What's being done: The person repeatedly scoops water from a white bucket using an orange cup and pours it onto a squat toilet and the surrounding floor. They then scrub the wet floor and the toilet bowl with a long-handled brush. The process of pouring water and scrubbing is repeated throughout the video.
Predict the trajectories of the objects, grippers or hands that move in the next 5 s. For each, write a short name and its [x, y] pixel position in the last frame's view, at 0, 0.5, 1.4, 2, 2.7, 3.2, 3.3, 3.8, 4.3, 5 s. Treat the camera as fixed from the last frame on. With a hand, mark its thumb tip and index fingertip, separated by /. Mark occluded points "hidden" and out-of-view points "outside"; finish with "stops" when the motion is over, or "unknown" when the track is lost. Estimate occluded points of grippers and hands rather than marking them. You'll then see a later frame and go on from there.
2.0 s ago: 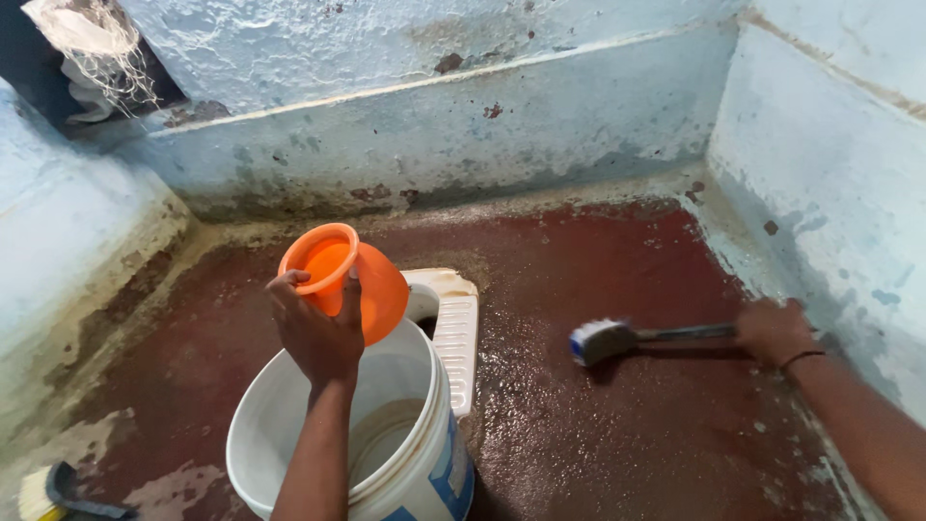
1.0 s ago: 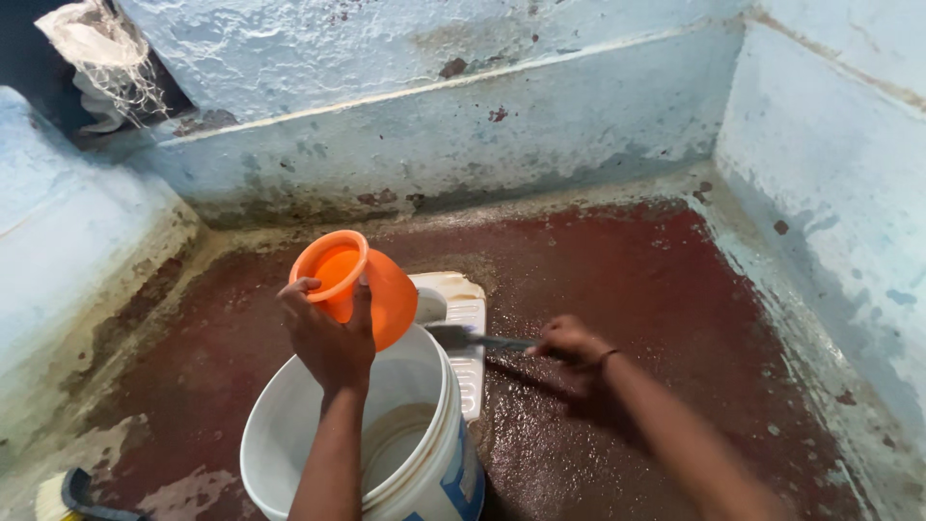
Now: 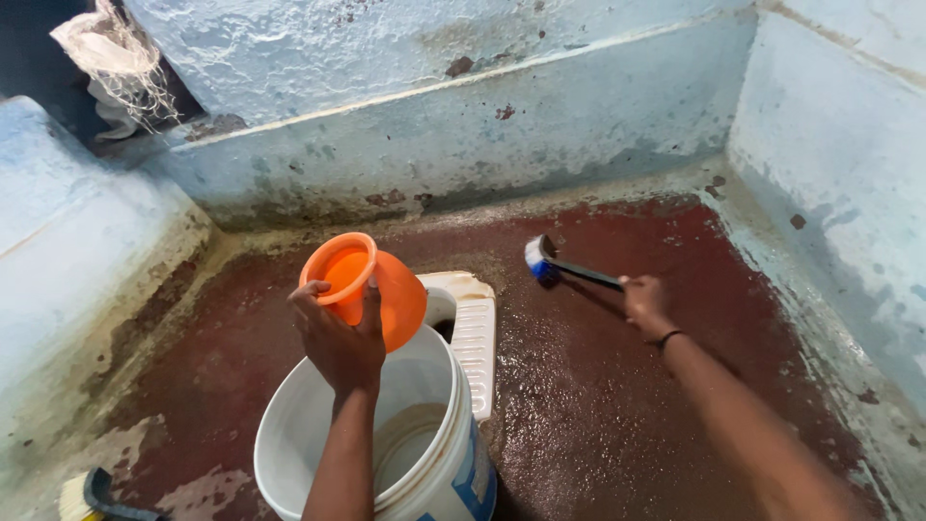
long-handled brush with blue and white bristles: [576, 272] [509, 309] [499, 313] [557, 303] [494, 328] [503, 313] [479, 323] [544, 352] [499, 371] [571, 359]
right hand: [625, 278]/[626, 290] [560, 303]/[559, 309] [552, 306]/[549, 302] [625, 312]/[618, 304] [557, 339]/[555, 341] [570, 328]/[571, 333] [532, 344]/[537, 345] [629, 342]/[629, 348] [582, 362]/[584, 368] [659, 360]/[663, 366]

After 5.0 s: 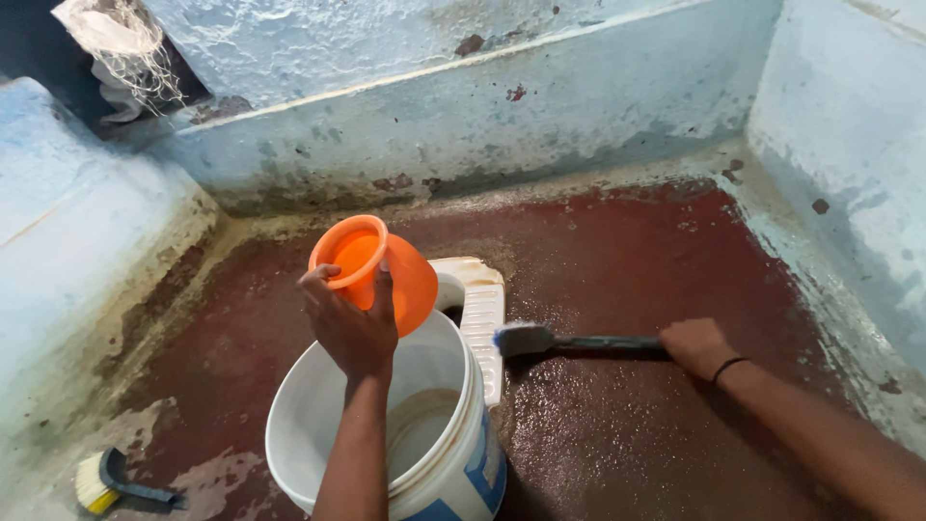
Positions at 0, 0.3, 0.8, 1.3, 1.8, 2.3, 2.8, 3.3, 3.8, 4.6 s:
long-handled brush with blue and white bristles: [582, 343] [525, 343] [575, 341] [580, 354] [461, 299] stops
right hand: [672, 345]/[675, 350] [592, 357]/[602, 361] [656, 343]/[660, 346] [654, 342]/[659, 347] [545, 404]/[554, 384] [491, 372]/[482, 338] [462, 361]/[475, 373] [491, 338]/[503, 351] [490, 342]/[501, 353] [490, 347]/[501, 360]

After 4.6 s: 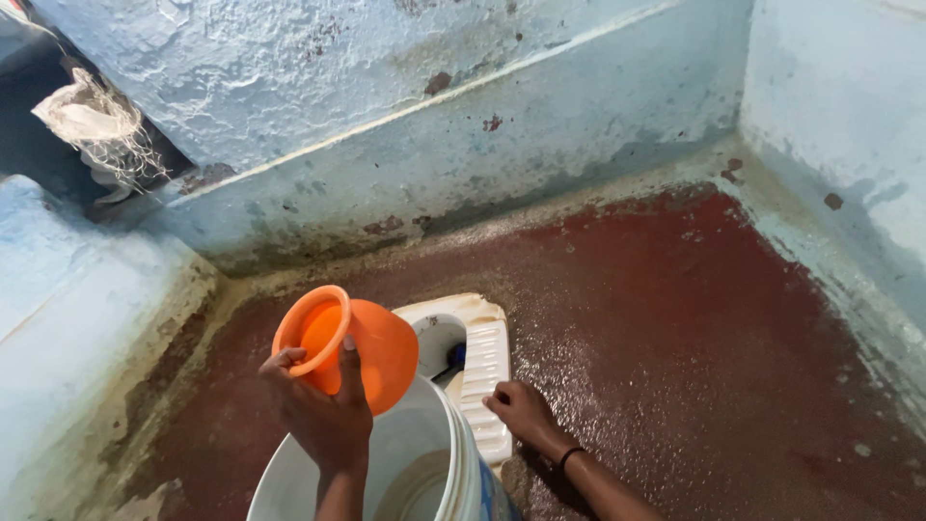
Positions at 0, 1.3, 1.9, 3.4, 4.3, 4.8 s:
long-handled brush with blue and white bristles: [444, 372] [444, 372] [444, 372] [444, 372] [444, 372] [428, 341]
left hand: [347, 339]/[302, 354] [342, 341]/[294, 355] [348, 345]/[306, 365] [370, 351]/[335, 367] [386, 364]/[359, 357] unknown
right hand: [487, 400]/[500, 414] [506, 387]/[519, 402] [531, 334]/[545, 349] [452, 330]/[463, 329] [421, 418]/[417, 406] [419, 407]/[412, 398]

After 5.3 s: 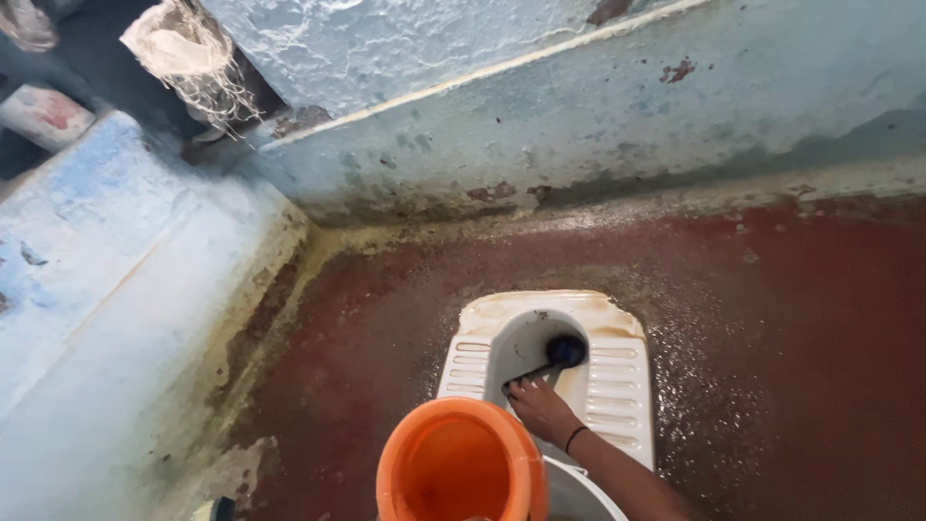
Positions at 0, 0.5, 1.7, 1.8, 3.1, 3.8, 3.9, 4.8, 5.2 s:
orange plastic cup: [462, 467] [457, 464] [406, 504] [395, 503] outside outside outside outside [883, 519]
long-handled brush with blue and white bristles: [541, 370] [601, 379] outside outside outside outside outside outside outside
left hand: [498, 493]/[466, 488] [494, 502]/[462, 503] [446, 479]/[395, 513] [440, 479]/[390, 514] outside outside outside outside/[483, 520] [880, 450]/[797, 446]
right hand: [521, 410]/[518, 403] [544, 369]/[541, 367] outside outside outside outside outside outside [877, 498]/[893, 492]

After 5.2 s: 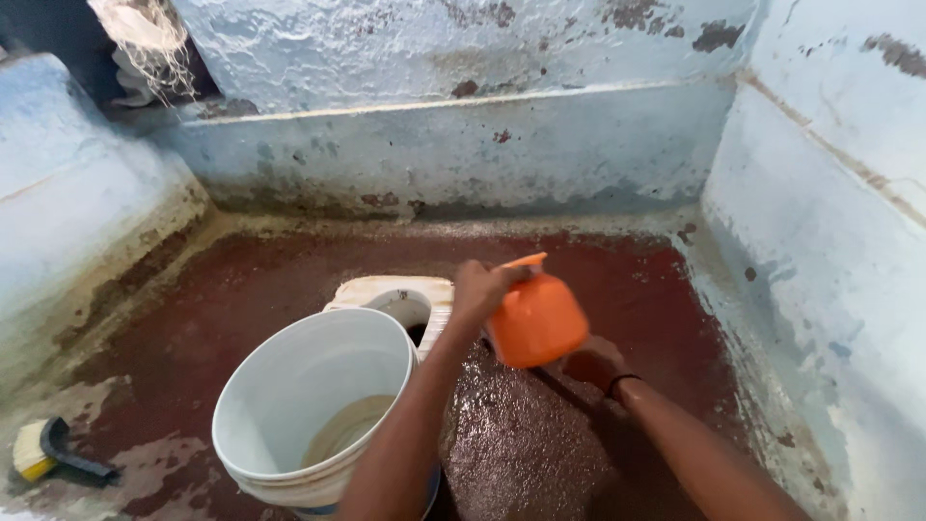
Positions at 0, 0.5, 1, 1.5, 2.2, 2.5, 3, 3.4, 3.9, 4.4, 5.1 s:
orange plastic cup: [532, 313] [527, 299] [503, 288] [473, 230] [312, 261] [302, 261] [320, 249] [336, 258] [338, 264] [339, 266] [348, 268]
long-handled brush with blue and white bristles: [579, 335] [553, 347] [521, 337] [510, 323] [660, 314] [592, 325] [501, 350] [640, 305] [496, 338] [539, 349] [507, 377]
left hand: [529, 272]/[509, 289] [491, 259]/[497, 283] [458, 254]/[465, 281] [414, 229]/[456, 247] [282, 253]/[284, 284] [305, 279]/[287, 289] [327, 286]/[310, 284] [339, 296]/[321, 304] [339, 295]/[323, 297] [342, 294]/[326, 301] [351, 297]/[331, 298]
right hand: [562, 359]/[572, 361] [565, 350]/[564, 346] [551, 356]/[566, 357] [537, 348]/[552, 348] [689, 335]/[694, 342] [631, 357]/[629, 331] [527, 365]/[530, 362] [656, 309]/[660, 316] [527, 373]/[523, 341] [576, 362]/[589, 360] [557, 416]/[547, 381]

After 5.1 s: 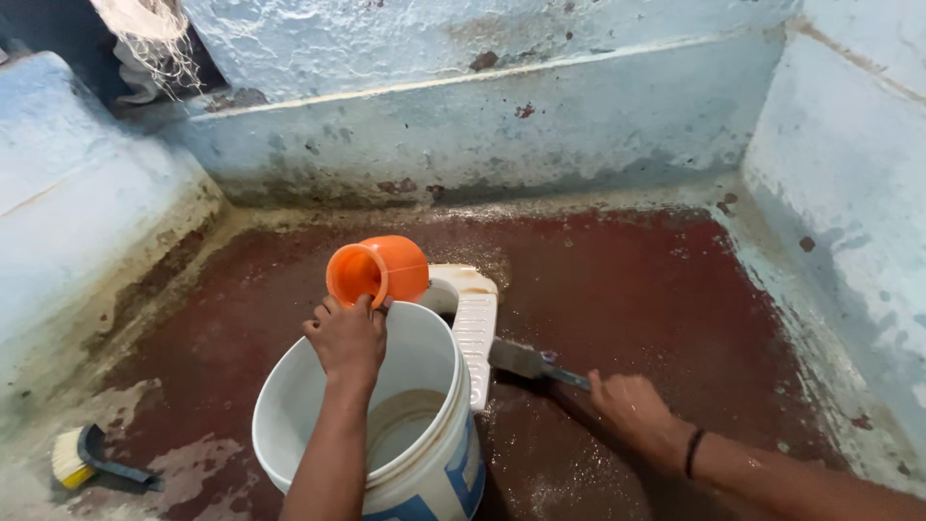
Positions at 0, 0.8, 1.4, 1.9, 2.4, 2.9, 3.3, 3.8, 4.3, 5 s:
orange plastic cup: [379, 271] [378, 272] [377, 271] [375, 266] [388, 262] [386, 271] [388, 268] [389, 272] [388, 270] [359, 258]
long-handled brush with blue and white bristles: [551, 372] [518, 368] [522, 371] [505, 315] [463, 308] [484, 325] [482, 315] [472, 323] [477, 346] [722, 268]
left hand: [385, 301]/[365, 303] [384, 301]/[365, 304] [383, 302]/[366, 301] [382, 297]/[363, 296] [396, 293]/[376, 293] [392, 298]/[373, 299] [393, 298]/[373, 297] [395, 298]/[375, 297] [392, 296]/[373, 295] [371, 288]/[347, 283]
right hand: [608, 411]/[595, 374] [576, 401]/[550, 374] [583, 402]/[558, 379] [554, 339]/[553, 321] [486, 334]/[492, 339] [506, 333]/[514, 344] [510, 333]/[518, 335] [506, 347]/[516, 342] [503, 361]/[515, 356] [762, 294]/[763, 298]

